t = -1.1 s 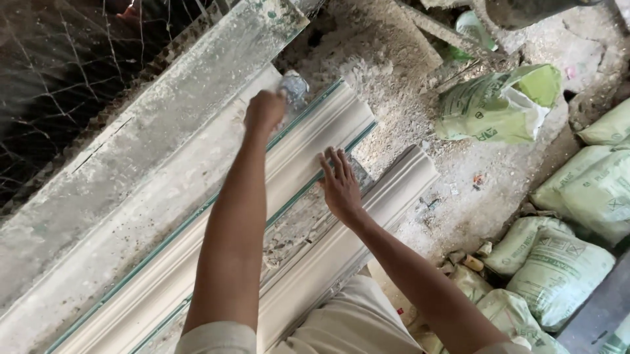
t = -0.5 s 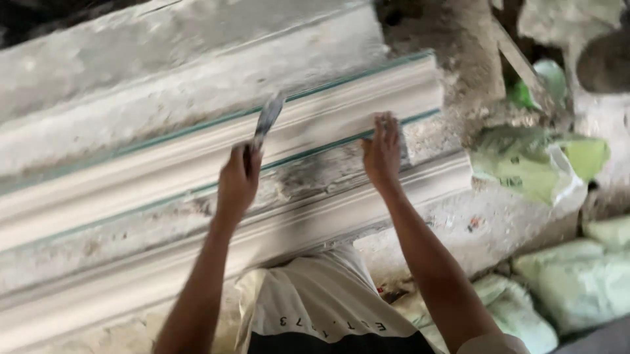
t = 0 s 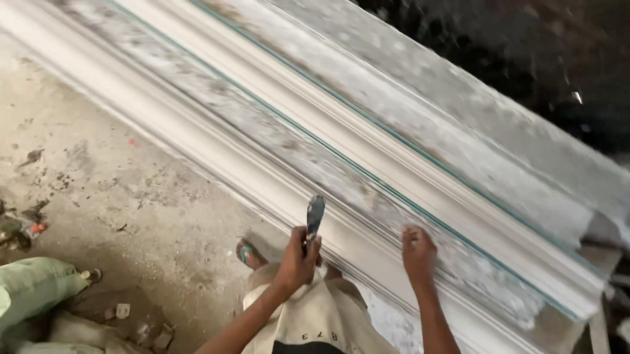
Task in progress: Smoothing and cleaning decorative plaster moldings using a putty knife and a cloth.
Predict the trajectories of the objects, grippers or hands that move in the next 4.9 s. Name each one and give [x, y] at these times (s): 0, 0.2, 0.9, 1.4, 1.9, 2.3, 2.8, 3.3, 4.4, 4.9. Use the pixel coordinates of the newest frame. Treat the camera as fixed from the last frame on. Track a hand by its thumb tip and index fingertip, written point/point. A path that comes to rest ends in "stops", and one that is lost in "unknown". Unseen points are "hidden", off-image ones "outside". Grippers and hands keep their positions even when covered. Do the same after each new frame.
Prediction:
putty knife with dark handle: [313, 224] [227, 228] [139, 212] [43, 73] outside outside outside outside outside outside
left hand: [319, 240]/[312, 233] [229, 234]/[227, 241] [132, 212]/[146, 216] [47, 77]/[73, 89] outside outside outside outside outside outside
right hand: [407, 230]/[411, 229] [320, 198]/[325, 203] [194, 142]/[196, 138] [36, 85]/[54, 56] outside outside outside outside outside outside

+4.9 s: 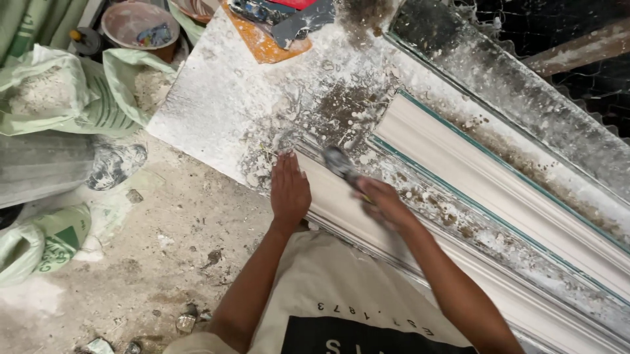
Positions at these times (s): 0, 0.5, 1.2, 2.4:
putty knife with dark handle: [348, 172] [334, 164] [380, 188] [284, 109]
left hand: [302, 174]/[292, 155] [301, 174]/[292, 155] [359, 189]/[362, 177] [294, 128]/[292, 117]
right hand: [362, 181]/[351, 184] [351, 174]/[343, 173] [389, 199]/[384, 185] [336, 192]/[333, 159]

